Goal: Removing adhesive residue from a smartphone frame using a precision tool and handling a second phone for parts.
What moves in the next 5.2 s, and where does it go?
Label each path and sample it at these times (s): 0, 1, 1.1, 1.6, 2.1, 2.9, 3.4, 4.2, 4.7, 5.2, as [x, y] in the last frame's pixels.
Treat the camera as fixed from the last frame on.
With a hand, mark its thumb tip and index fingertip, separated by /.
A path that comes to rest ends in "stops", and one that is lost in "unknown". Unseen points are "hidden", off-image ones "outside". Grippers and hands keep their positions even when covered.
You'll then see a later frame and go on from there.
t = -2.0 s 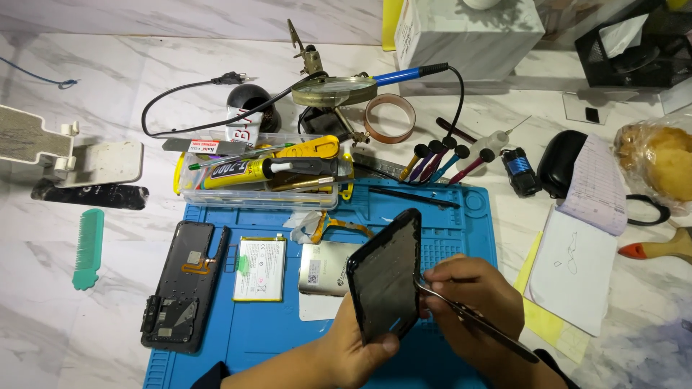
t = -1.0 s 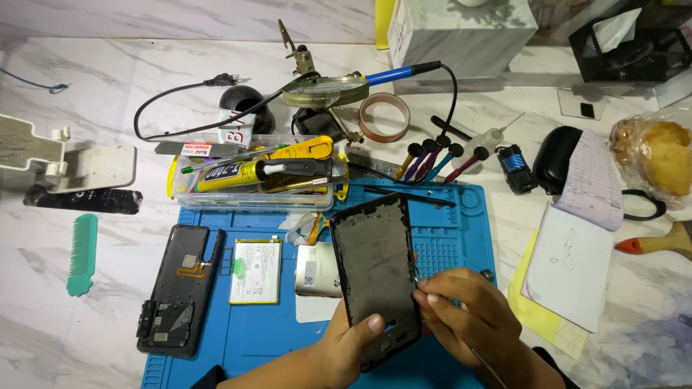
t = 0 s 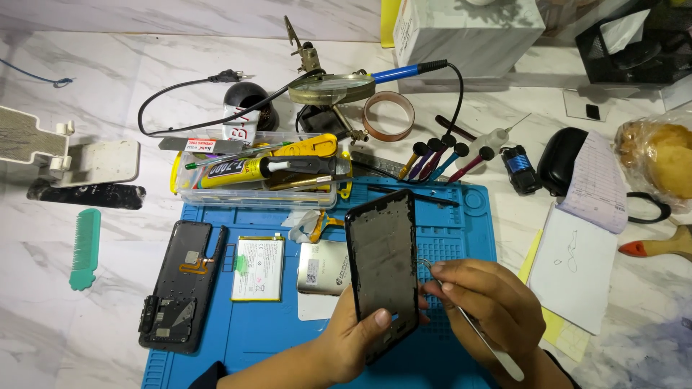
black smartphone frame: [383, 273] [390, 267] [389, 266] [388, 271] [398, 276] [374, 277] [376, 277] [379, 275] [377, 279] [386, 279]
curved metal tweezers: [474, 323] [467, 331] [467, 331] [467, 329] [480, 340] [481, 325] [481, 321] [474, 323] [469, 314] [471, 284]
left hand: [388, 308]/[421, 282] [398, 315]/[428, 293] [396, 312]/[428, 293] [394, 308]/[427, 283] [395, 318]/[426, 306] [389, 317]/[424, 288] [393, 324]/[429, 299] [396, 331]/[425, 301] [398, 331]/[426, 300] [398, 324]/[421, 297]
right hand: [424, 292]/[444, 286] [426, 294]/[437, 289] [427, 296]/[438, 288] [439, 292]/[439, 284] [441, 296]/[455, 299] [441, 309]/[448, 300] [444, 297]/[448, 300] [437, 291]/[428, 296] [434, 292]/[440, 292] [445, 273]/[447, 284]

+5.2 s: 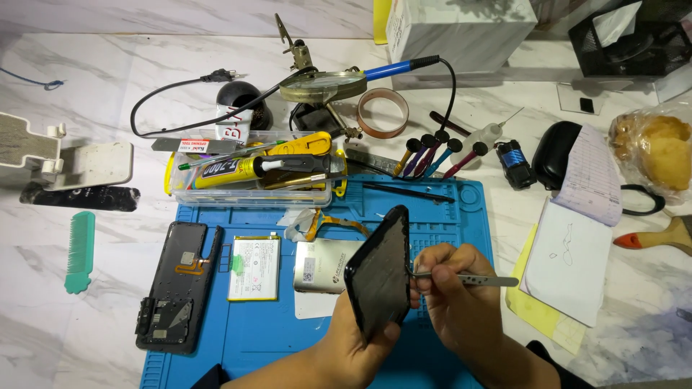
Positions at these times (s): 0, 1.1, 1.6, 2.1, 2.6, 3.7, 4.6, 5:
black smartphone frame: [379, 277] [366, 275] [371, 276] [374, 291] [388, 302] [364, 271] [369, 277] [371, 292]
curved metal tweezers: [465, 280] [466, 316] [471, 322] [467, 319] [471, 295] [442, 302] [466, 310] [467, 311]
left hand: [392, 321]/[415, 294] [372, 312]/[415, 292] [384, 325]/[418, 300] [405, 344]/[426, 300] [407, 352]/[416, 284] [371, 308]/[409, 280] [401, 330]/[414, 279] [407, 345]/[426, 292]
right hand: [439, 269]/[441, 280] [429, 292]/[435, 295] [433, 296]/[439, 293] [432, 296]/[435, 296] [441, 283]/[449, 296] [415, 296]/[424, 285] [421, 291]/[440, 285] [422, 295]/[438, 295]

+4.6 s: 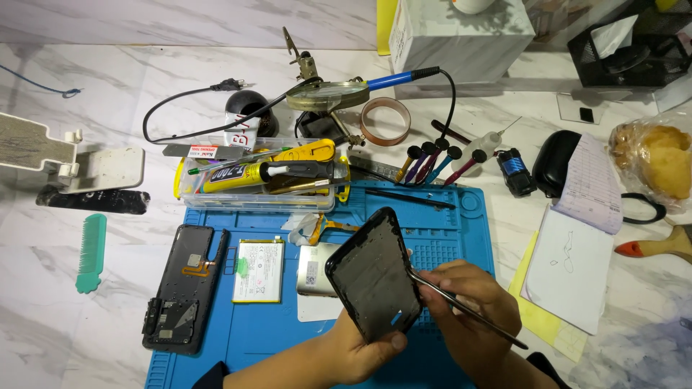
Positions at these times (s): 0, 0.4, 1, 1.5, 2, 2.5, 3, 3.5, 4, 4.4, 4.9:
black smartphone frame: [374, 277] [375, 291] [420, 311] [373, 283] [370, 290] [373, 304] [405, 289] [373, 287] [374, 288] [377, 303] [377, 284]
curved metal tweezers: [468, 310] [470, 311] [488, 283] [494, 318] [469, 335] [461, 347] [488, 292] [478, 330] [474, 330] [471, 338] [491, 320]
left hand: [404, 329]/[418, 280] [410, 343]/[429, 292] [423, 360]/[422, 269] [371, 320]/[409, 270] [383, 338]/[407, 272] [410, 359]/[437, 311] [409, 342]/[417, 272] [382, 328]/[404, 260] [400, 343]/[425, 306] [414, 356]/[435, 303] [395, 326]/[431, 295]
right hand: [425, 291]/[443, 285] [426, 295]/[441, 295] [474, 285]/[502, 294] [447, 299]/[462, 296] [427, 307]/[437, 302] [417, 308]/[433, 316] [484, 297]/[495, 289] [430, 304]/[446, 305] [426, 299]/[441, 305] [424, 303]/[438, 303] [441, 295]/[456, 300]

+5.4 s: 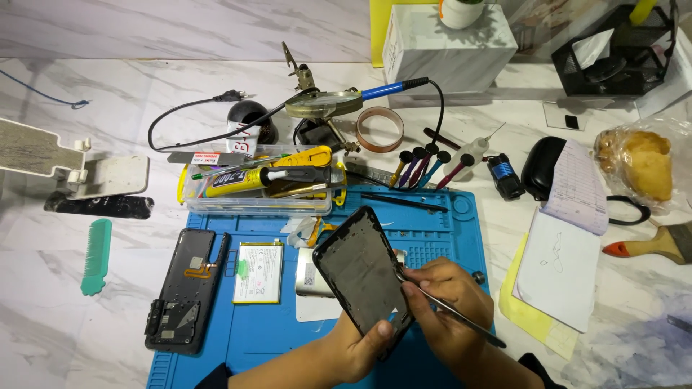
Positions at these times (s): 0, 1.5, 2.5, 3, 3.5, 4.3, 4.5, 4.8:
black smartphone frame: [363, 280] [357, 272] [371, 262] [379, 264] [384, 265] [383, 266] [375, 258] [369, 260]
curved metal tweezers: [452, 311] [445, 309] [476, 283] [463, 278] [471, 282] [476, 272] [481, 273] [465, 299]
left hand: [385, 317]/[410, 274] [368, 298]/[400, 257] [359, 269]/[403, 272] [364, 275]/[408, 283] [369, 284]/[404, 273] [358, 269]/[413, 282] [349, 263]/[404, 266] [363, 282]/[405, 269]
right hand: [406, 284]/[420, 291] [414, 281]/[414, 282] [441, 266]/[443, 254] [426, 265]/[434, 259] [427, 267]/[442, 262] [441, 264]/[446, 260] [444, 262]/[459, 260] [423, 291]/[436, 278]

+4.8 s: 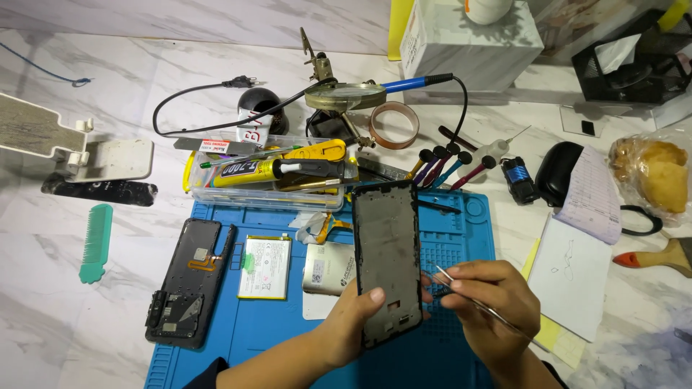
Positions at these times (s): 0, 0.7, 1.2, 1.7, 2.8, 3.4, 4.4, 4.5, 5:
curved metal tweezers: [488, 309] [476, 306] [475, 305] [486, 314] [490, 319] [484, 315] [457, 320] stops
left hand: [383, 288]/[422, 274] [412, 310]/[426, 279] [414, 309]/[430, 284] [409, 306]/[431, 284] [412, 313]/[433, 287] [417, 317]/[431, 283] [410, 305]/[430, 277] [415, 312]/[428, 273] [420, 318]/[434, 289]
right hand: [442, 298]/[457, 285] [434, 284]/[439, 279] [431, 281]/[439, 282] [440, 290]/[453, 295] [442, 289]/[455, 297] [436, 289]/[447, 289] [422, 293]/[427, 285] [422, 294]/[427, 284] [421, 289]/[434, 286]

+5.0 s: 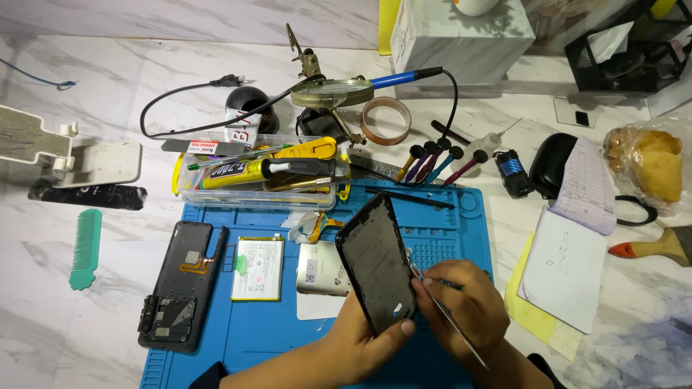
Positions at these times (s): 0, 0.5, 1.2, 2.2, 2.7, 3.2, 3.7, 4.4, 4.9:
curved metal tweezers: [450, 318] [442, 320] [473, 301] [445, 295] [446, 291] [457, 283] [469, 263] [481, 252] [515, 237]
left hand: [411, 317]/[426, 286] [410, 320]/[425, 284] [396, 309]/[419, 282] [391, 298]/[403, 255] [386, 289]/[399, 254] [388, 296]/[399, 249] [389, 295]/[410, 271] stops
right hand: [413, 287]/[426, 284] [411, 288]/[421, 287] [446, 258]/[456, 269] [413, 274]/[420, 266] [414, 269]/[421, 258] [419, 268]/[424, 253] [433, 261]/[445, 246] [445, 255]/[460, 241] [479, 231]/[497, 230]

